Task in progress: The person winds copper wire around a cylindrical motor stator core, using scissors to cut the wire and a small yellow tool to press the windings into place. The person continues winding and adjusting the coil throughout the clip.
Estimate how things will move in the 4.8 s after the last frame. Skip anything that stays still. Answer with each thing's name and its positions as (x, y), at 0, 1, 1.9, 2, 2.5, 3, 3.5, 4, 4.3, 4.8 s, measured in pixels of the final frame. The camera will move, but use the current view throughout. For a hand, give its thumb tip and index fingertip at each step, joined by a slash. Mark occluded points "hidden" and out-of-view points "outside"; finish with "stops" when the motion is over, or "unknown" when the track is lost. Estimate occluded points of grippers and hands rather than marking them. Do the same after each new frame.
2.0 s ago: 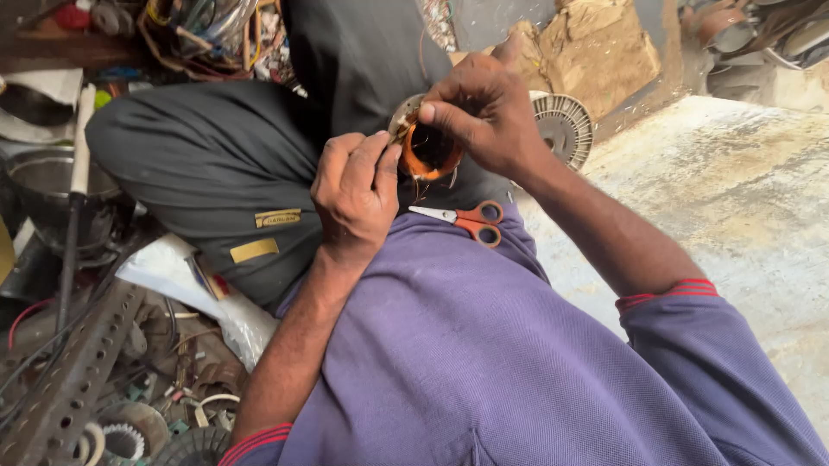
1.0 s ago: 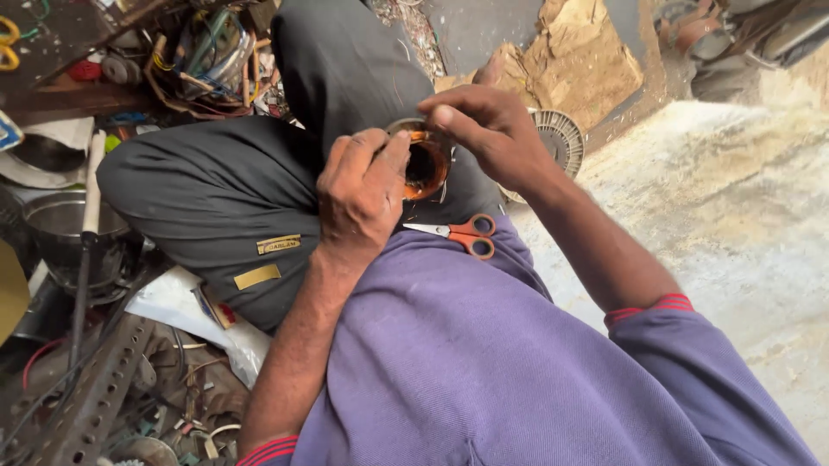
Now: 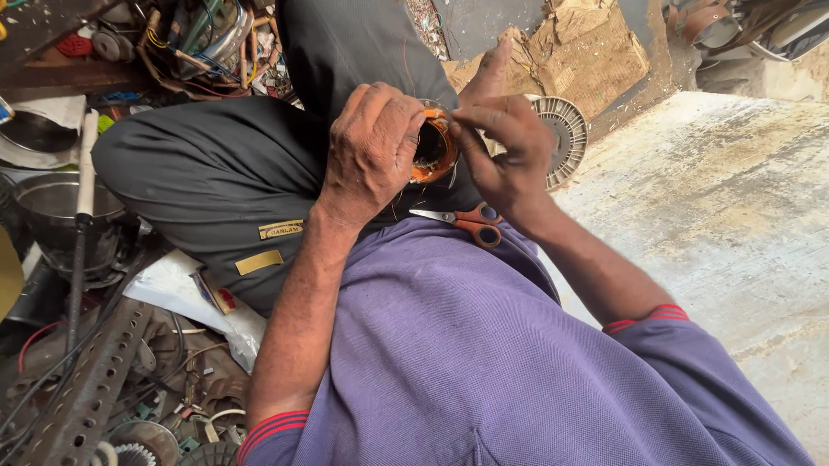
motor stator with copper windings: (426, 144) (416, 154) (417, 162) (417, 162) (409, 152) (397, 147) (393, 151) (404, 141) stops
left hand: (426, 116)/(416, 112) (394, 152)/(388, 135) (360, 155)/(345, 127) (353, 172)/(349, 149) (346, 133)/(367, 116) (368, 107)/(374, 96) (359, 127)/(350, 87) (370, 152)/(330, 106) (361, 150)/(328, 110) (400, 137)/(386, 125)
right hand: (455, 126)/(460, 115) (435, 134)/(422, 116) (450, 134)/(446, 94) (464, 104)/(464, 74) (438, 154)/(448, 92) (431, 134)/(489, 15) (441, 114)/(452, 59) (413, 154)/(412, 137) (430, 153)/(431, 139) (427, 143)/(432, 113)

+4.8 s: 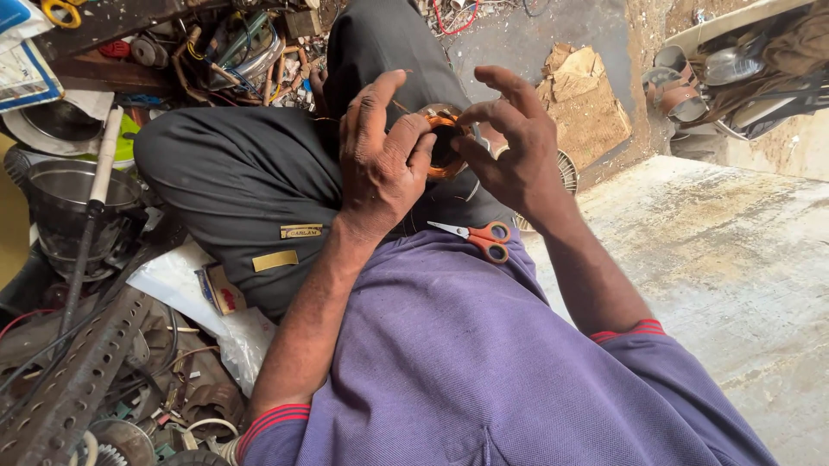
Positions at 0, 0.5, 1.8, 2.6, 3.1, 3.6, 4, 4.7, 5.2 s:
motor stator with copper windings: (440, 140) (440, 139) (443, 137) (442, 155) (431, 152) (436, 122) (443, 123) (451, 109) (442, 121)
left hand: (433, 135)/(425, 121) (430, 132)/(424, 111) (433, 125)/(432, 115) (426, 153)/(416, 132) (390, 177)/(391, 152) (419, 173)/(407, 130) (414, 158)/(412, 145) (341, 187)/(339, 183) (412, 157)/(407, 145)
right hand: (455, 144)/(466, 117) (453, 125)/(446, 108) (453, 126)/(453, 117) (443, 147)/(448, 113) (449, 138)/(437, 105) (472, 124)/(491, 67) (454, 162)/(452, 144) (506, 207)/(500, 188) (501, 263)/(479, 223)

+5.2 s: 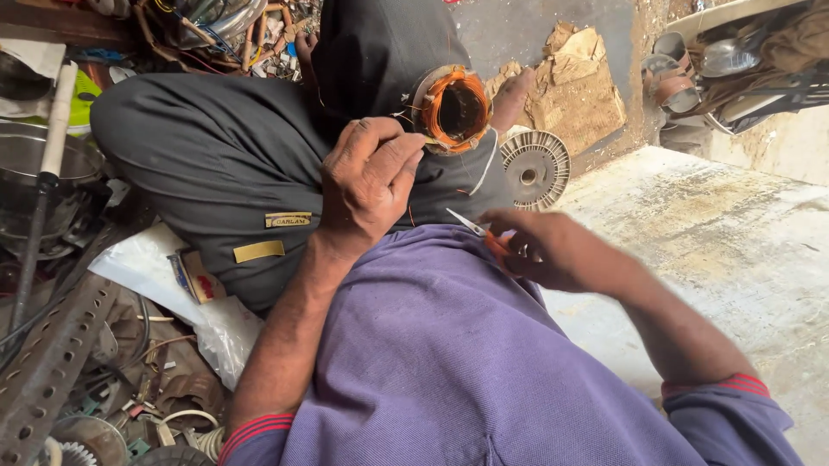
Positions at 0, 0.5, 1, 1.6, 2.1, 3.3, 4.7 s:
orange-handled scissors: (490, 239) (532, 292) (497, 199) (515, 194) (513, 194) (467, 227) (467, 227)
left hand: (420, 150)/(417, 137) (423, 147)/(428, 133) (435, 146)/(429, 142) (412, 160)/(409, 146) (401, 155)/(400, 153) (426, 143)/(418, 136) (362, 95)/(340, 70)
right hand: (503, 264)/(483, 221) (578, 303)/(517, 286) (532, 223)/(486, 192) (559, 218)/(506, 185) (554, 219)/(502, 185) (441, 150)/(441, 133) (436, 152)/(445, 133)

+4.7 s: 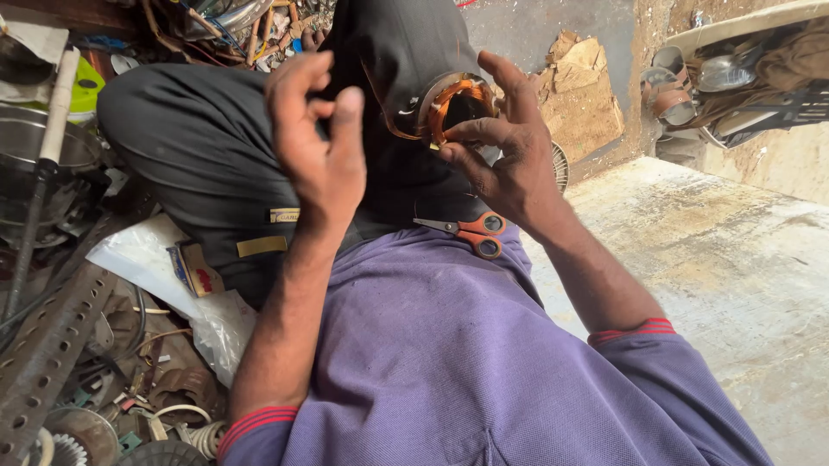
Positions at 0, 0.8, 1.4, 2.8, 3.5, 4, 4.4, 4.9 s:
left hand: (367, 95)/(346, 70) (455, 111)/(432, 117) (451, 153)/(436, 134) (456, 146)/(447, 138) (454, 149)/(439, 134) (445, 134)/(439, 129) (383, 141)/(379, 132) (410, 172)/(403, 143)
right hand: (439, 154)/(449, 135) (441, 149)/(450, 134) (444, 130)/(451, 132) (457, 126)/(450, 112) (479, 111)/(461, 90) (495, 83)/(457, 96) (476, 124)/(454, 120) (452, 159)/(454, 133)

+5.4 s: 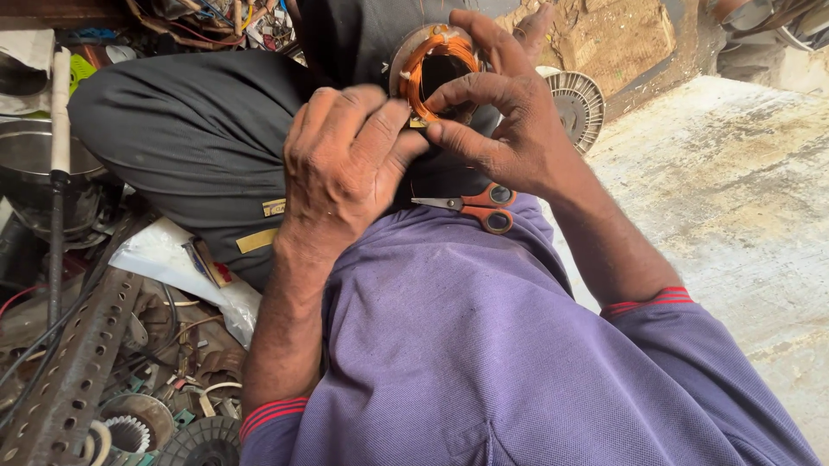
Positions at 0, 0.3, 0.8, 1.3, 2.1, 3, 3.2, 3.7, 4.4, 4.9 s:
motor stator with copper windings: (435, 75) (437, 73) (438, 73) (439, 74) (433, 87) (432, 81) (436, 77) (444, 71) (445, 68) (452, 71)
left hand: (427, 137)/(398, 105) (416, 122)/(401, 114) (411, 134)/(407, 141) (411, 182)/(403, 184) (427, 228)/(419, 227) (414, 132)/(410, 120) (393, 121)/(390, 120) (392, 78)/(384, 86) (389, 101)/(380, 101) (421, 145)/(420, 144)
right hand: (435, 136)/(438, 106) (434, 132)/(439, 102) (430, 133)/(436, 105) (433, 135)/(443, 100) (447, 113)/(451, 109) (473, 123)/(477, 102) (442, 135)/(449, 97) (436, 130)/(440, 105) stops

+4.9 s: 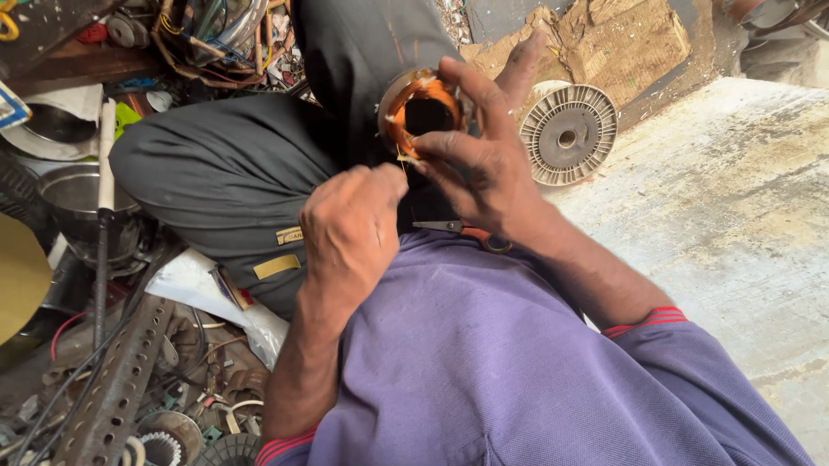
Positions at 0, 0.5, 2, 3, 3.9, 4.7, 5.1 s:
motor stator with copper windings: (422, 115) (425, 105) (411, 126) (423, 123) (424, 119) (425, 129) (411, 141)
left hand: (398, 185)/(395, 185) (405, 147)/(407, 117) (361, 170)/(351, 169) (429, 160)/(408, 157) (434, 158)/(398, 153) (424, 171)/(393, 160) (395, 193)/(374, 183)
right hand: (415, 170)/(416, 143) (414, 159)/(423, 126) (427, 151)/(433, 143) (432, 137)/(434, 130) (423, 144)/(434, 129) (434, 135)/(446, 138) (426, 160)/(428, 141)

